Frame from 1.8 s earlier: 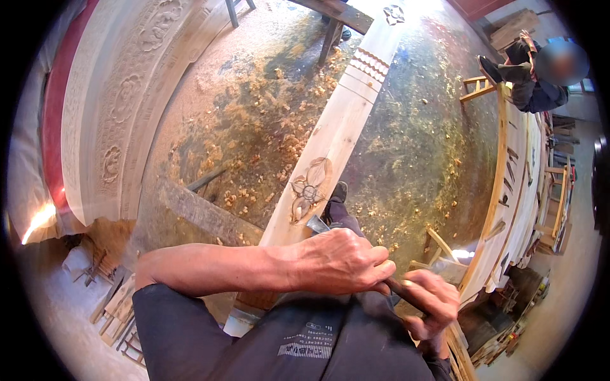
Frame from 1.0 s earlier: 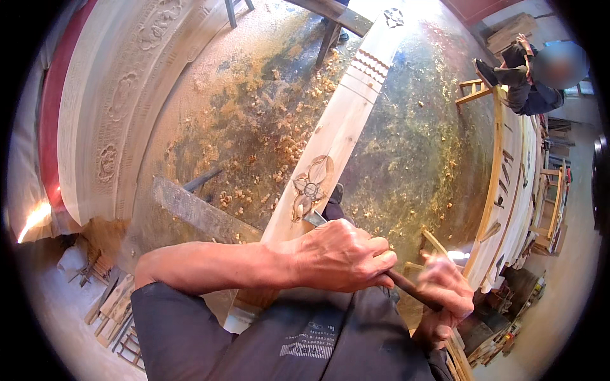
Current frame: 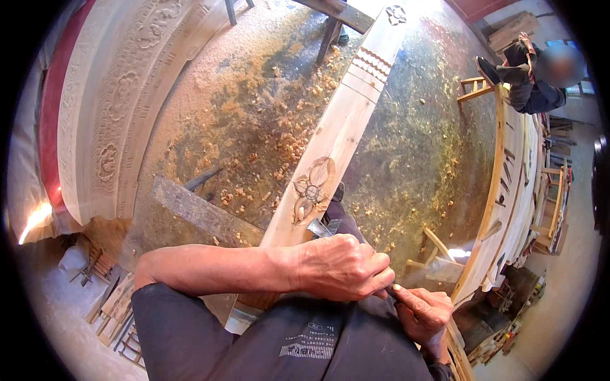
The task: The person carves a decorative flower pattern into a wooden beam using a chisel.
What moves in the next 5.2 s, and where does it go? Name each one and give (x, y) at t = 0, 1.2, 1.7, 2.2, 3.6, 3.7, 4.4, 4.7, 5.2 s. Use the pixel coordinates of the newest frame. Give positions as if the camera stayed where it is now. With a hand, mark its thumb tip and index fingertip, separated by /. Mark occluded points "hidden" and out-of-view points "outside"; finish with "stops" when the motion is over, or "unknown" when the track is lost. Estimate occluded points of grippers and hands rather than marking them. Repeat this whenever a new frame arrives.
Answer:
wood-handled carving chisel: (376, 273) (370, 276) (374, 269) (374, 268) (438, 230) (438, 227) (370, 263) stops
left hand: (379, 290)/(368, 273) (381, 295)/(363, 275) (382, 291)/(375, 272) (382, 282)/(375, 266) (334, 252)/(338, 227) (336, 281)/(344, 262) (321, 253)/(350, 226) (327, 253)/(341, 233) (329, 250)/(342, 230)
right hand: (400, 302)/(394, 287) (389, 298)/(386, 287) (396, 295)/(394, 280) (401, 288)/(397, 274) (439, 278)/(448, 260) (438, 277)/(446, 258) (397, 296)/(397, 278) (400, 295)/(398, 278) (403, 292)/(399, 276)

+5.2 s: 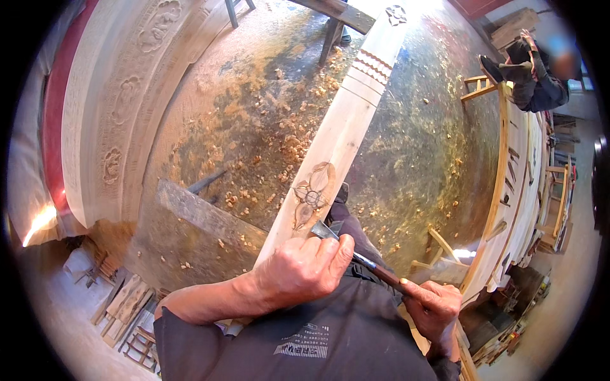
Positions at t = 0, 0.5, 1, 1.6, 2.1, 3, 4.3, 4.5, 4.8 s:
wood-handled carving chisel: (372, 267) (366, 269) (372, 287) (383, 296) (366, 292) (351, 283) (348, 286) (348, 285) (354, 290)
left hand: (331, 255)/(344, 235) (330, 252)/(336, 236) (335, 273)/(345, 263) (339, 270)/(350, 260) (326, 259)/(339, 242) (318, 261)/(329, 246) (318, 263)/(326, 246) (319, 263)/(328, 246) (326, 268)/(337, 253)
right hand: (405, 296)/(401, 280) (394, 298)/(389, 281) (402, 312)/(402, 296) (387, 336)/(388, 290) (350, 306)/(353, 283) (359, 293)/(346, 280) (345, 293)/(329, 281) (343, 293)/(329, 281) (348, 300)/(341, 285)

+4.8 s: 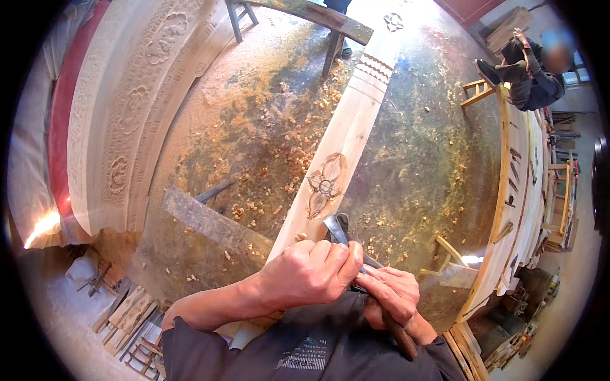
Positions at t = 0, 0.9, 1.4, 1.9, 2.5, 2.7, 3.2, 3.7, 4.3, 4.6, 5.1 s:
wood-handled carving chisel: (368, 281) (362, 279) (355, 280) (370, 285) (364, 275) (364, 274) (370, 276) (366, 276) (372, 278) (370, 273) (371, 268)
right hand: (362, 294)/(355, 276) (357, 286)/(345, 270) (349, 283)/(340, 270) (374, 296)/(360, 277) (368, 284)/(355, 266) (368, 283)/(356, 265) (369, 282)/(356, 267) (361, 286)/(347, 271) (380, 296)/(368, 268) (382, 287)/(365, 260) (384, 280)/(364, 259)

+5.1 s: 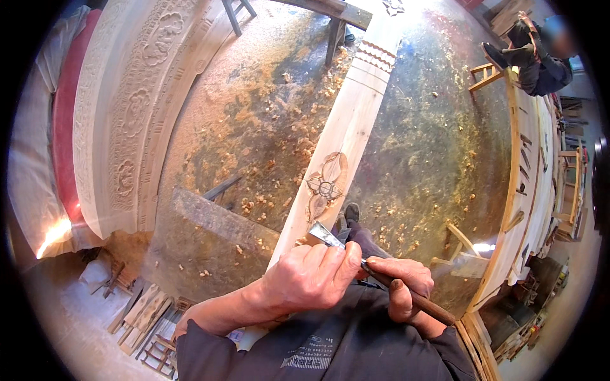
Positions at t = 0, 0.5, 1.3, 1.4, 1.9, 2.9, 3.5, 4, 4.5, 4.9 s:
wood-handled carving chisel: (376, 271) (372, 270) (377, 280) (380, 279) (401, 265) (377, 275) (375, 272) (390, 269) (380, 273) (379, 274)
left hand: (339, 260)/(352, 242) (342, 259)/(344, 240) (336, 266)/(355, 243) (335, 264)/(353, 239) (318, 258)/(305, 243) (320, 261)/(350, 231) (318, 260)/(350, 232) (323, 262)/(358, 235) (320, 262)/(351, 232) (319, 261)/(349, 232)
right hand: (389, 284)/(369, 261) (382, 279)/(364, 257) (386, 301)/(377, 268) (390, 299)/(382, 265) (411, 286)/(402, 252) (383, 289)/(372, 267) (382, 281)/(367, 266) (396, 286)/(386, 261) (387, 287)/(375, 265) (387, 287)/(374, 267)

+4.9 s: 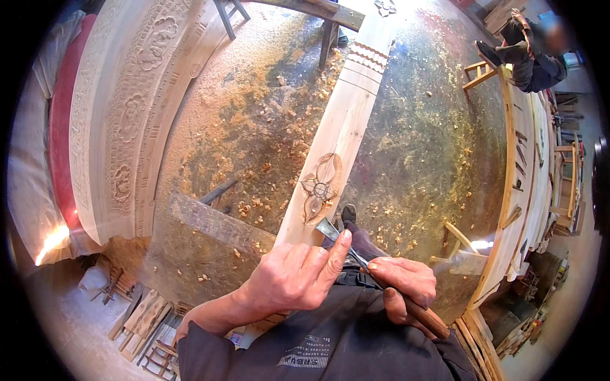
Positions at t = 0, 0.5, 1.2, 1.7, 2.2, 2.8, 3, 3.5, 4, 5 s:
wood-handled carving chisel: (376, 273) (376, 273) (383, 271) (380, 270) (378, 263) (376, 279) (370, 277) (384, 294) (358, 294) (358, 291)
left hand: (316, 261)/(345, 232) (317, 261)/(345, 232) (322, 263)/(354, 233) (321, 262)/(350, 230) (317, 258)/(349, 227) (327, 266)/(359, 240) (324, 264)/(352, 236) (307, 273)/(333, 247) (323, 267)/(344, 245) (325, 267)/(341, 242)
right hand: (385, 286)/(371, 266) (385, 280)/(369, 265) (389, 284)/(377, 265) (389, 279)/(373, 261) (383, 267)/(367, 256) (371, 302)/(368, 266) (366, 301)/(364, 267) (383, 322)/(382, 283) (346, 308)/(350, 281) (349, 300)/(351, 276)

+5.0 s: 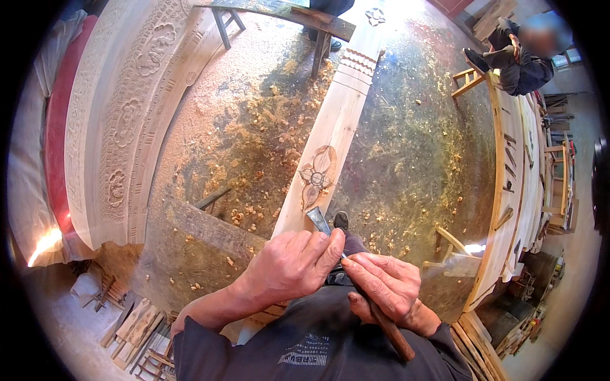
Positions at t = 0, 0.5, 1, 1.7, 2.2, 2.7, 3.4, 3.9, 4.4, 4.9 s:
wood-handled carving chisel: (356, 277) (357, 277) (353, 275) (364, 268) (360, 264) (399, 239) (382, 266) (415, 239) (393, 205) (408, 192)
left hand: (323, 256)/(338, 229) (323, 256)/(338, 231) (323, 252)/(340, 229) (322, 256)/(348, 229) (322, 255)/(347, 226) (325, 235)/(326, 196) (328, 264)/(357, 234) (333, 270)/(361, 247) (322, 257)/(333, 240) (340, 247)/(340, 234)
right hand: (348, 287)/(349, 262) (352, 282)/(348, 262) (350, 278)/(343, 259) (367, 276)/(356, 257) (365, 269)/(353, 252) (397, 253)/(394, 228) (392, 281)/(374, 258) (432, 246)/(403, 236) (401, 202)/(377, 203) (420, 192)/(394, 191)

